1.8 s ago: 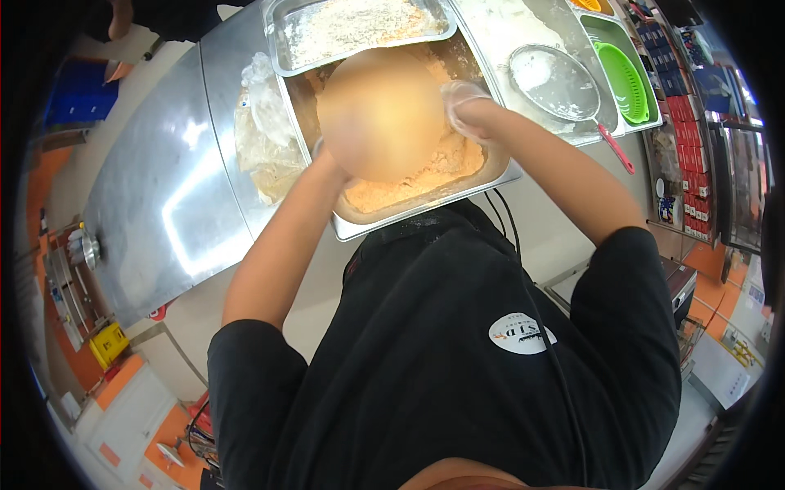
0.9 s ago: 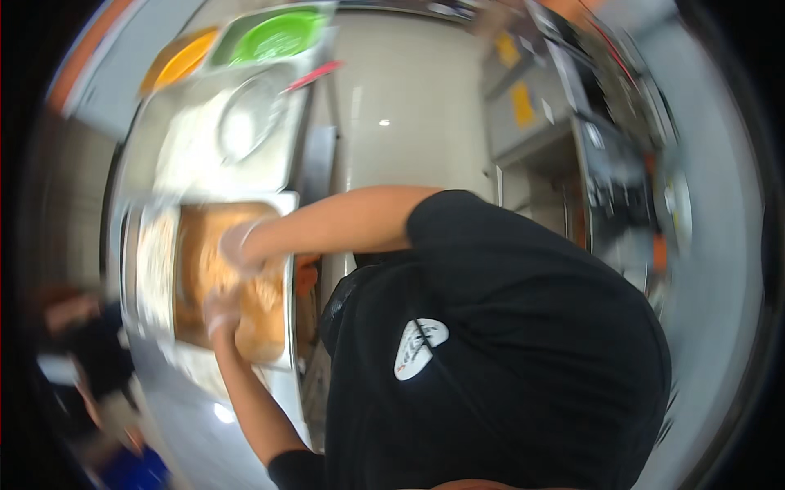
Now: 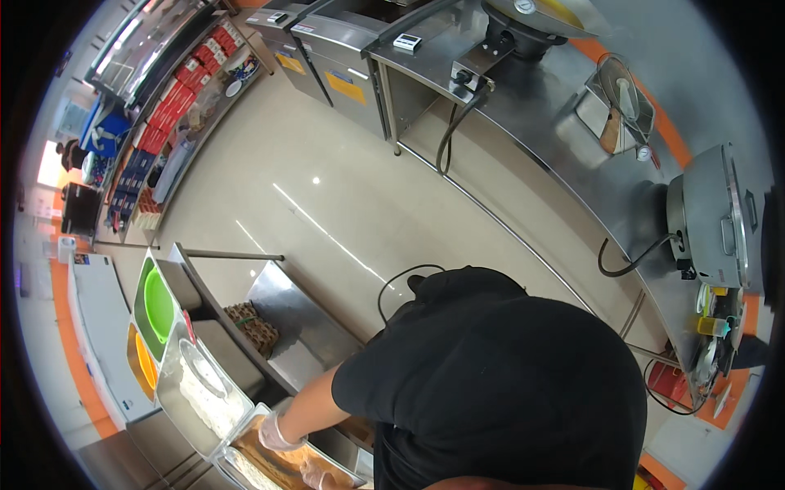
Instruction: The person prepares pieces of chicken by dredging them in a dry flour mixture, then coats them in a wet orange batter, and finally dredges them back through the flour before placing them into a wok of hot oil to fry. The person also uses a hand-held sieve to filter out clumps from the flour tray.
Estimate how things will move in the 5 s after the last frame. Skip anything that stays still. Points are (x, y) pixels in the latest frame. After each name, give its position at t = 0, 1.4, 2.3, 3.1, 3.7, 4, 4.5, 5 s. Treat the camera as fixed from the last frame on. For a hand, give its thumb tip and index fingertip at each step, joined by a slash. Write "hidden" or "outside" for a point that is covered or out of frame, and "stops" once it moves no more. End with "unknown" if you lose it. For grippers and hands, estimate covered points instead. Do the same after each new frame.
black gas burner knob: (462, 77) (462, 77) (462, 77) (459, 78) (453, 95) (447, 111) stops
left hand: (305, 449)/(305, 450) (304, 449)/(305, 450) (312, 459)/(314, 460) (316, 462)/(318, 462) (328, 459)/(325, 456) (309, 456)/(311, 457) (327, 457)/(319, 454) (332, 457)/(320, 453)
right hand: (292, 434)/(283, 430) (293, 436)/(282, 433) (425, 100)/(429, 108) (458, 77)/(462, 80) (390, 99)/(386, 107) (258, 208)/(258, 218) (251, 445)/(253, 442) (279, 434)/(278, 425)

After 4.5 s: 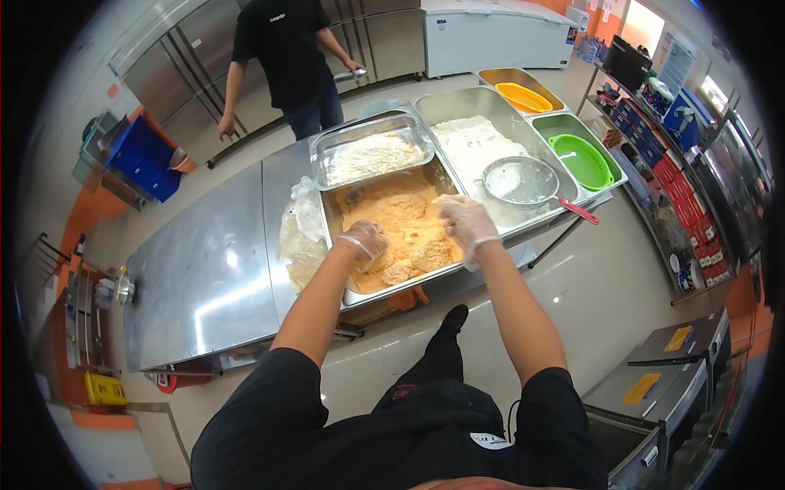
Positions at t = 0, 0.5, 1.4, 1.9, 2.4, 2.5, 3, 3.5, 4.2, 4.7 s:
left hand: (367, 249)/(373, 240) (366, 255)/(374, 243) (373, 246)/(372, 245) (371, 249)/(375, 239) (387, 236)/(382, 231) (384, 238)/(378, 233) (384, 236)/(377, 234) (384, 216)/(374, 205) (383, 225)/(381, 216) (386, 219)/(379, 214)
right hand: (444, 197)/(443, 199) (422, 218)/(427, 220) (423, 228)/(425, 226) (428, 225)/(425, 224) (427, 231)/(432, 230) (423, 228)/(427, 229) (435, 234)/(434, 232) (447, 216)/(447, 217) (415, 236)/(426, 234) (413, 248)/(426, 242)

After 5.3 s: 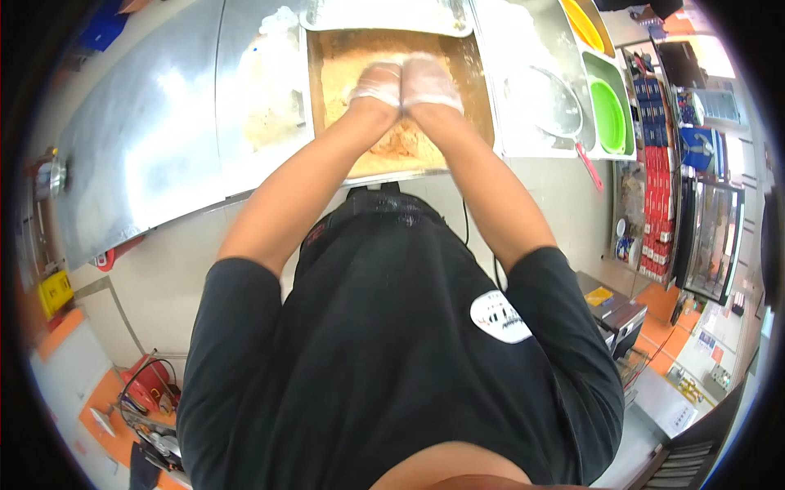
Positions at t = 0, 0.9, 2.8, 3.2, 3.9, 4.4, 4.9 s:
breaded chicken piece: (423, 76) (435, 79) (500, 479) (500, 479) hidden hidden hidden
breaded chicken piece: (378, 76) (402, 73) (543, 471) (524, 463) hidden hidden hidden
left hand: (403, 83)/(390, 82) (386, 82)/(383, 74) (553, 477)/(555, 474) (525, 470)/(525, 467) (608, 315)/(611, 303) (378, 71)/(376, 59) (394, 89)/(398, 67)
right hand: (410, 75)/(411, 75) (445, 85)/(443, 81) outside outside (605, 450)/(606, 440) (469, 116)/(465, 110) (440, 142)/(425, 135)

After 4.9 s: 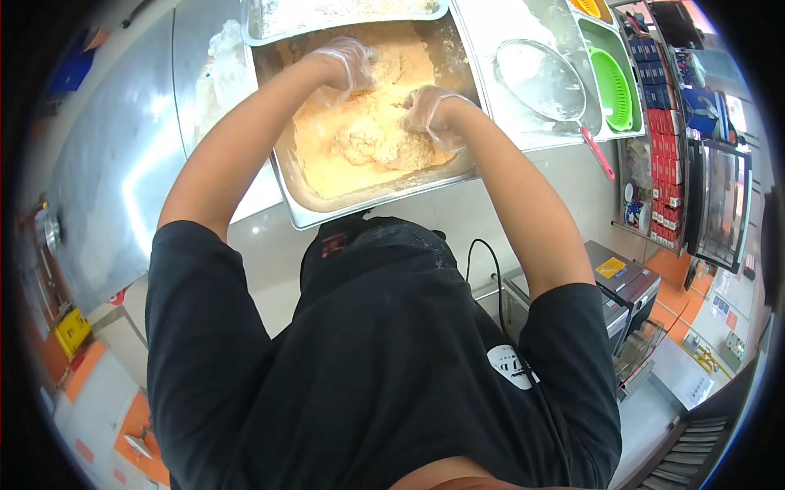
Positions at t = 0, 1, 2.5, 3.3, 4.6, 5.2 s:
breaded chicken piece: (402, 108) (423, 109) (416, 41) hidden (530, 447) (519, 453)
breaded chicken piece: (374, 70) (374, 77) (368, 44) hidden (637, 379) (558, 421)
left hand: (369, 76)/(369, 52) (361, 78)/(383, 60) (381, 49)/(371, 40) (365, 56)/(364, 47) (649, 392)/(654, 387) (562, 430)/(564, 430)
right hand: (426, 123)/(410, 117) (435, 103)/(435, 105) (409, 45)/(407, 42) (407, 51)/(409, 52) (529, 453)/(524, 455) (511, 472)/(507, 475)

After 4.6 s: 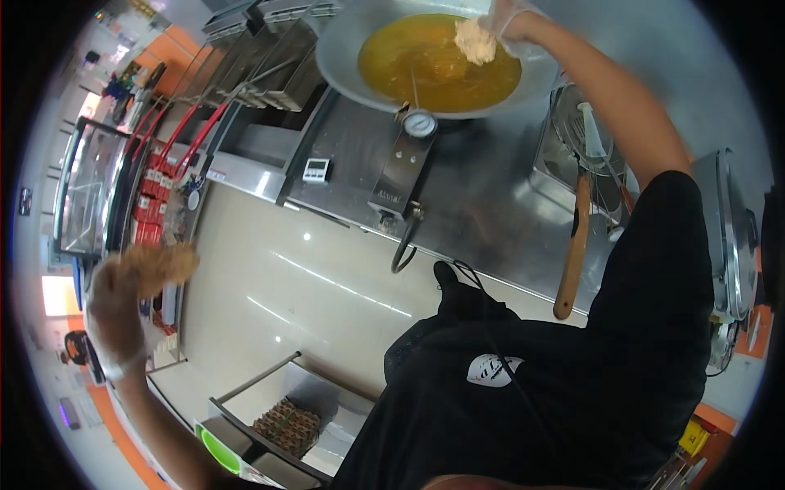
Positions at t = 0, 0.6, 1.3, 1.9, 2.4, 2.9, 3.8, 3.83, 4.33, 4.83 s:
breaded chicken piece: (475, 40) (504, 68) hidden hidden hidden hidden hidden hidden hidden hidden
breaded chicken piece: (159, 266) (391, 38) hidden hidden hidden hidden hidden hidden hidden hidden
breaded chicken piece: (349, 485) (349, 485) (349, 485) (349, 485) (356, 483) (355, 485) outside outside outside outside
left hand: (123, 266)/(117, 259) (385, 26)/(383, 18) (260, 386)/(250, 371) outside outside outside outside outside outside outside
right hand: (485, 27)/(497, 26) (552, 44)/(562, 42) (259, 269)/(272, 243) outside (346, 485)/(349, 484) (346, 489)/(349, 488) outside outside outside outside

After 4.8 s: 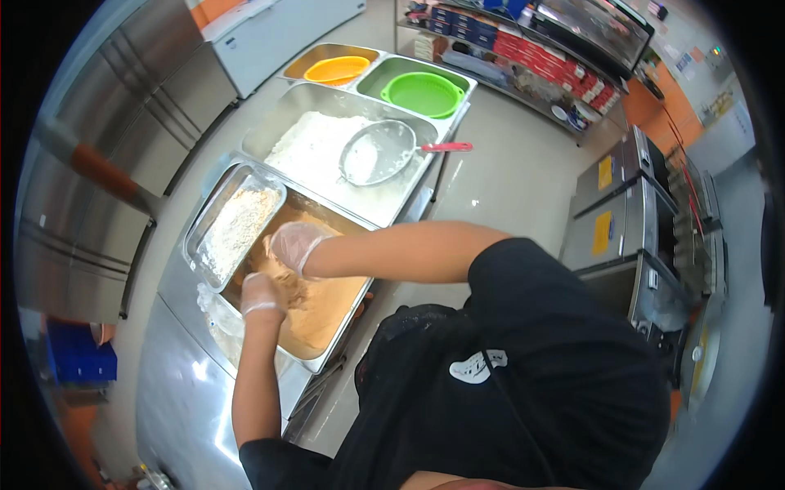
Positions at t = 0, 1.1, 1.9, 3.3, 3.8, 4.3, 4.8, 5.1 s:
breaded chicken piece: (280, 257) (725, 289) (679, 347) hidden hidden hidden hidden hidden
breaded chicken piece: (280, 289) (460, 108) (720, 287) hidden hidden hidden hidden hidden
left hand: (279, 282)/(271, 285) (464, 81)/(445, 74) (726, 286)/(725, 284) (579, 200)/(564, 183) (287, 265)/(301, 263) (278, 265)/(291, 259) (267, 274)/(282, 257) (258, 274)/(276, 256)
right hand: (297, 262)/(292, 259) (740, 306)/(733, 312) (695, 366)/(691, 376) (691, 250)/(682, 252) (281, 282)/(291, 284) (279, 240)/(288, 252) (267, 254)/(282, 272) (262, 240)/(277, 260)

